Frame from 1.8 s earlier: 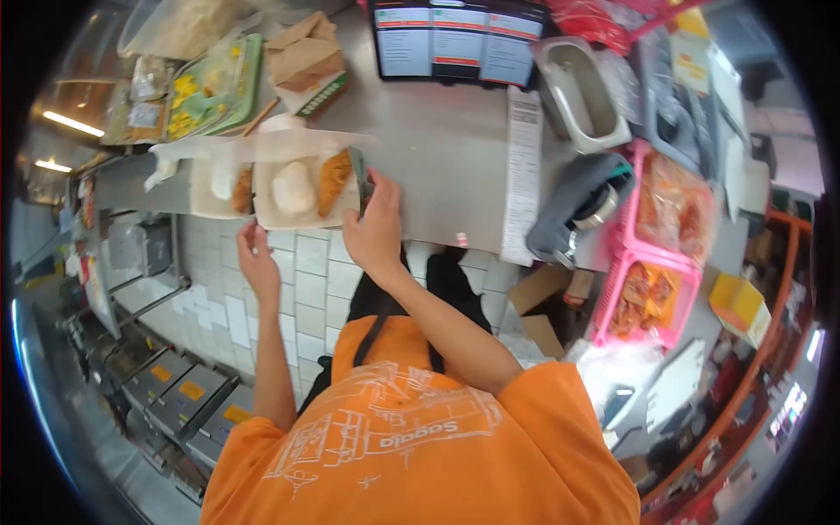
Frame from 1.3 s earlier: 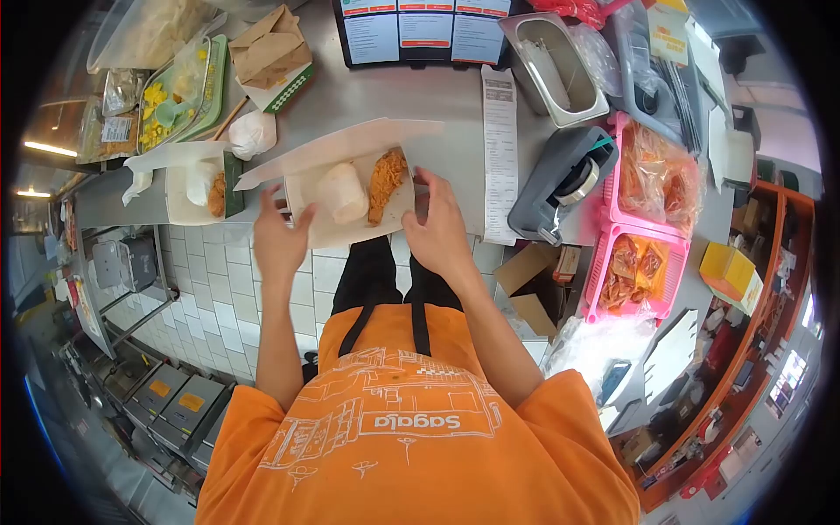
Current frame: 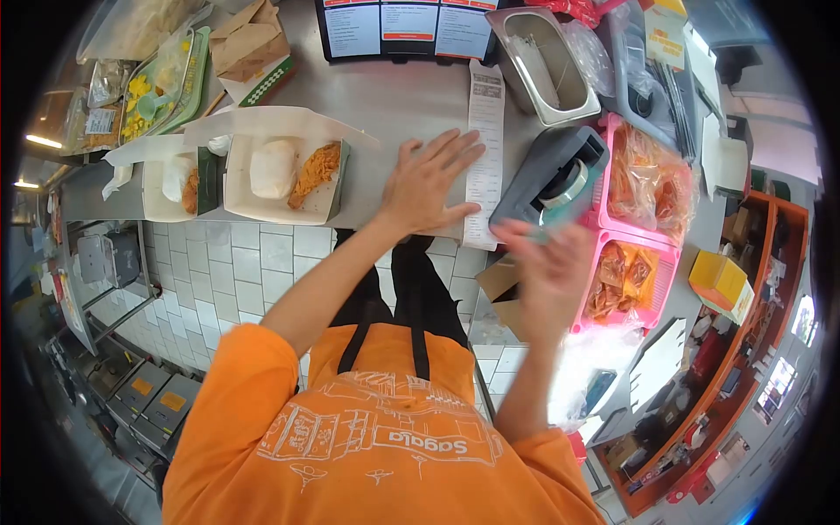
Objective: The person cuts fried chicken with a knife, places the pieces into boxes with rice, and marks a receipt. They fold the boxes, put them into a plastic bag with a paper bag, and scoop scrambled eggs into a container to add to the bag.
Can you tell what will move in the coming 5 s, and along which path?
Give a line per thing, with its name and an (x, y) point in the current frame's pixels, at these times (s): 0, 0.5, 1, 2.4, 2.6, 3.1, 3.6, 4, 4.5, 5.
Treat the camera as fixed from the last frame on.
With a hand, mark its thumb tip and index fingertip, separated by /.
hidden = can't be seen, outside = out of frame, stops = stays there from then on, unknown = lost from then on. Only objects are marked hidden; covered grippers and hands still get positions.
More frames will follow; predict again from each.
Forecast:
teal pen: (556, 223) (501, 203) (496, 201) (510, 211) (493, 209) (541, 214) (499, 207) (624, 176) (592, 148) (592, 148)
gray tape dispenser: (551, 184) (551, 184) (551, 184) (551, 184) (551, 184) (551, 184) (551, 184) (551, 184) (581, 196) (525, 211)
left hand: (474, 201)/(480, 151) (469, 205)/(470, 141) (461, 204)/(470, 141) (463, 200)/(471, 141) (461, 200)/(471, 140) (470, 205)/(470, 138) (466, 202)/(469, 138) (469, 207)/(473, 138) (484, 215)/(479, 149) (308, 191)/(295, 148)
right hand: (526, 238)/(552, 214) (485, 179)/(493, 176) (479, 179)/(485, 175) (485, 189)/(494, 185) (479, 186)/(486, 184) (510, 190)/(517, 182) (479, 191)/(483, 186) (588, 195)/(585, 195) (555, 243)/(612, 221) (489, 247)/(542, 222)

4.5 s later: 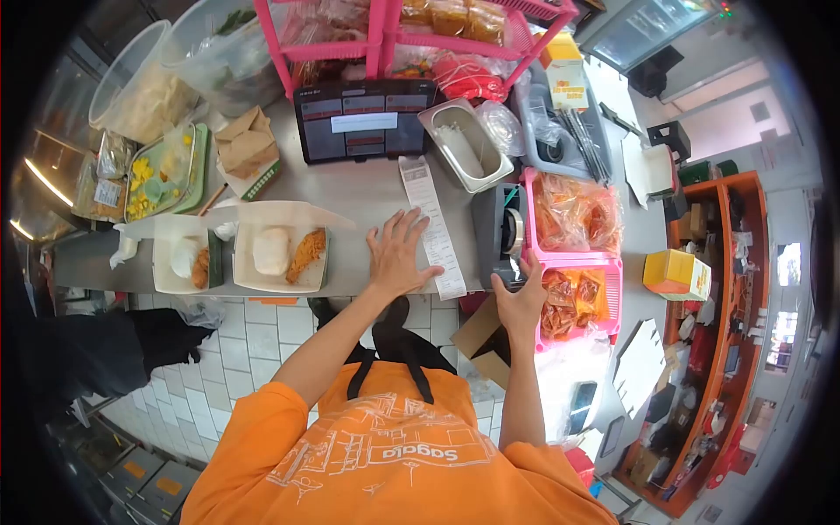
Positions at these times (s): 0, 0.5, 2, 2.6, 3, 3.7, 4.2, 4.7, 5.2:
red chicken meal box: (282, 252) (277, 249) (316, 254) (315, 244) (322, 242) (325, 238) (316, 237) stops
gray tape dispenser: (500, 235) (466, 244) (452, 248) (478, 244) (486, 240) (486, 240) (486, 240) (494, 241) (482, 246)
left hand: (439, 270)/(426, 221) (311, 258)/(302, 227) (302, 287)/(313, 245) (323, 279)/(318, 234) (329, 275)/(325, 231) (333, 267)/(326, 227) (367, 274)/(374, 244) (435, 277)/(432, 216) (422, 283)/(416, 228)
right hand: (496, 279)/(538, 250) (439, 284)/(472, 258) (321, 293)/(320, 245) (489, 274)/(499, 279) (473, 299)/(467, 296) (338, 267)/(360, 271) (469, 272)/(510, 278) (477, 271)/(521, 260) (469, 281)/(515, 270)

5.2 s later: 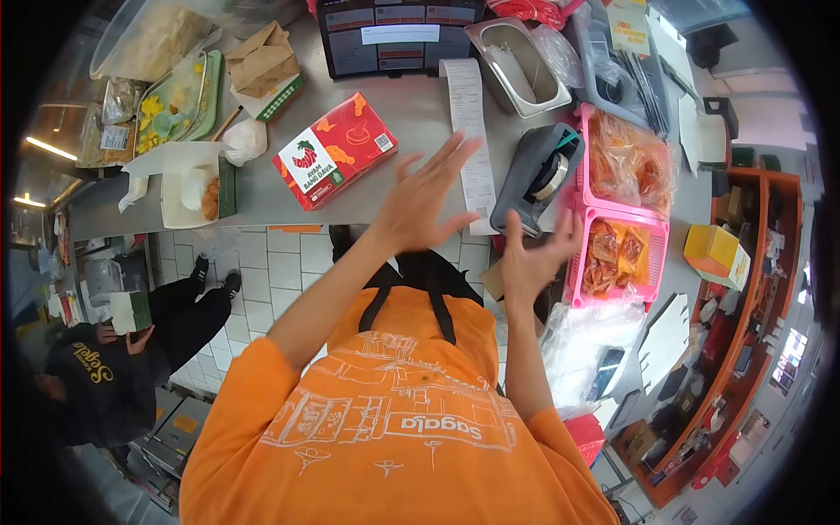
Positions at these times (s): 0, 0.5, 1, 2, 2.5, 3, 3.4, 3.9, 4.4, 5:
red chicken meal box: (335, 150) (339, 144) (359, 122) (355, 134) stops
red chicken meal box: (197, 189) (196, 190) (228, 199) (255, 192) (249, 191) (250, 190) (244, 189) stops
left hand: (462, 215)/(459, 149) (155, 206)/(159, 209) (182, 207)/(182, 204) (202, 196)/(204, 186) (200, 194)/(205, 184) (203, 197)/(204, 189) (200, 195)/(204, 186) (203, 193)/(206, 185) (206, 193)/(212, 188) (206, 193)/(213, 191)
right hand: (515, 218)/(567, 213) (304, 209)/(291, 189) (328, 160)/(325, 125) outside outside outside (344, 2)/(349, 1) (247, 175)/(252, 161) (403, 83)/(410, 82) (406, 90)/(396, 72)

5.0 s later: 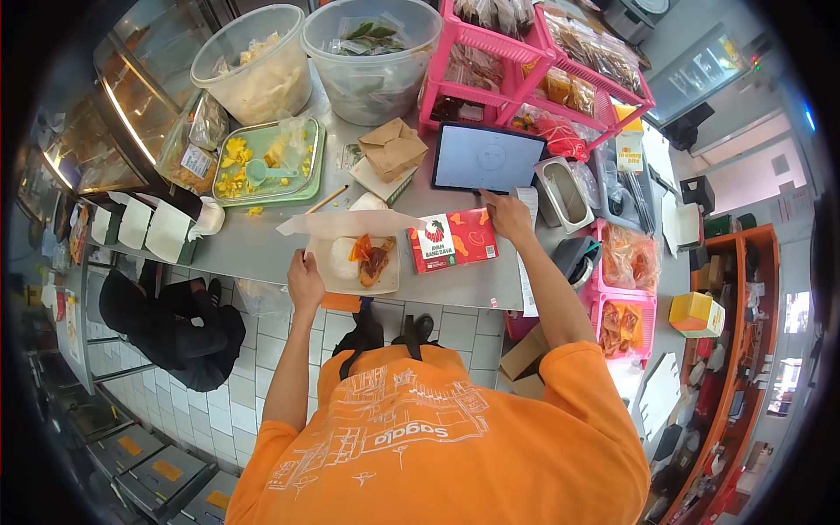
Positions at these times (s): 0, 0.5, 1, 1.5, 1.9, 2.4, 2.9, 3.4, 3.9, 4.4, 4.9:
red chicken meal box: (453, 240) (453, 240) (453, 240) (453, 240) (479, 231) (488, 227) stops
red chicken meal box: (353, 259) (352, 259) (353, 258) (352, 259) (353, 263) (351, 261) (356, 267) (358, 263) (365, 260) (371, 261) (379, 260)
left hand: (310, 253)/(311, 253) (309, 254)/(311, 253) (310, 253)/(310, 253) (292, 256)/(278, 242) (300, 239)/(300, 228) (309, 281)/(316, 245) (350, 302)/(337, 244) (346, 293)/(362, 261) (367, 294)/(368, 253) (377, 295)/(373, 255) (383, 292)/(378, 252)
right hand: (490, 207)/(483, 191) (492, 206)/(488, 184) (497, 209)/(496, 188) (481, 222)/(483, 204) (436, 240)/(445, 213) (386, 278)/(382, 245) (359, 299)/(368, 252) (378, 294)/(371, 261) (576, 285)/(567, 291) (515, 309)/(503, 312) (391, 289)/(407, 294)

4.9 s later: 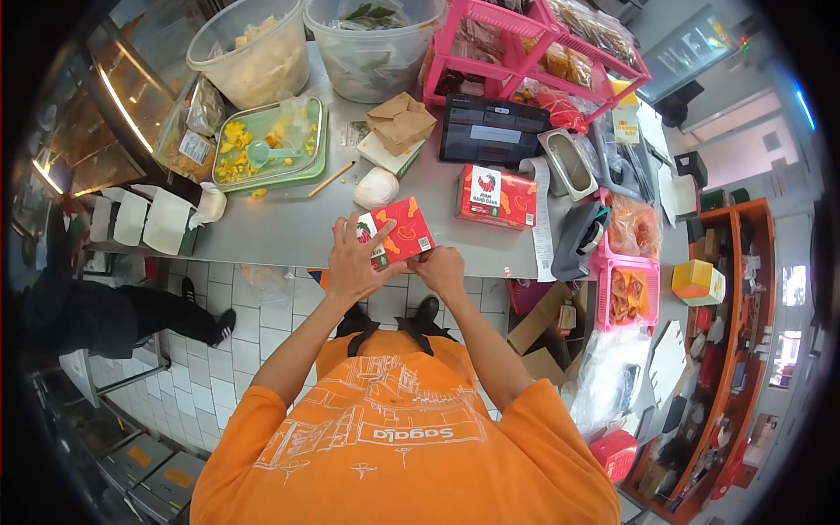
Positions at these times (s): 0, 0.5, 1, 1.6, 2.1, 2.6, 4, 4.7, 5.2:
red chicken meal box: (497, 197) (489, 204) (478, 241) stops
red chicken meal box: (392, 234) (406, 234) (491, 209) (487, 210) (482, 207) (474, 208) stops
clear plastic bag: hidden hidden hidden hidden hidden hidden (629, 369) (609, 392) (613, 383)
blue smartphone: (625, 382) (625, 382) (625, 382) (625, 382) (625, 382) (632, 378) (654, 386) stops
left hand: (401, 264)/(394, 223) (416, 272)/(414, 223) (483, 245)/(507, 203) (482, 239)/(503, 200) (491, 236)/(502, 203) (506, 277)/(511, 268) (578, 336)/(581, 328) (616, 384)/(621, 378) (608, 399)/(633, 392)
right hand: (406, 263)/(421, 267) (496, 215)/(506, 195) (586, 290)/(583, 285) (650, 376)/(652, 375) (603, 303)/(601, 297) (633, 382)/(644, 376) (617, 400)/(609, 397) (594, 399)/(603, 395) (596, 401)/(600, 400)

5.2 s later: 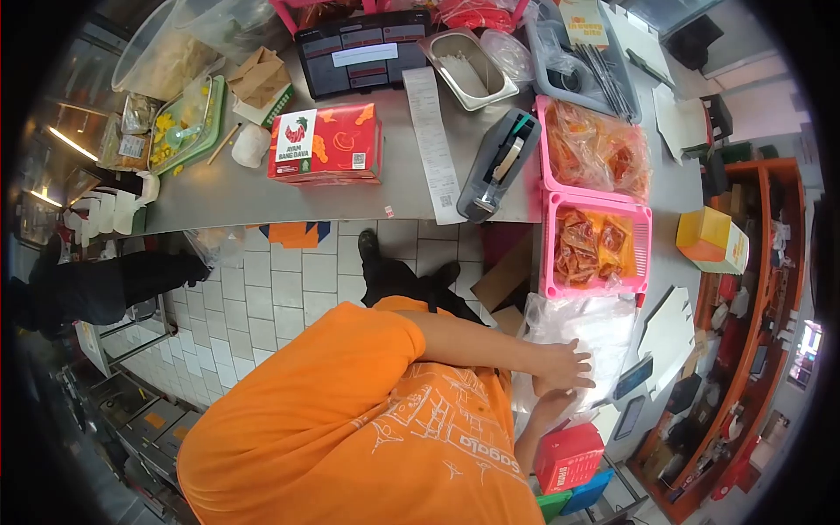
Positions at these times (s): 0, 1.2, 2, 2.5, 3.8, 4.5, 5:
red chicken meal box: (324, 140) (324, 140) (324, 140) (324, 140) (324, 140) (224, 225) (216, 149)
clear plastic bag: (567, 367) (585, 385) (635, 432) (651, 352) (207, 285) (108, 254) (171, 235)
left hand: (548, 391)/(588, 388) (573, 374)/(579, 369) (565, 387)/(592, 365) (543, 416)/(594, 352) (165, 317)/(156, 313) (105, 230)/(105, 212) (139, 376)/(145, 383)
right hand: (555, 384)/(563, 382) (543, 366)/(552, 361) (587, 389)/(577, 373) (613, 337)/(609, 315) (294, 243)/(313, 246) (192, 231)/(191, 200) (178, 134)/(186, 148)

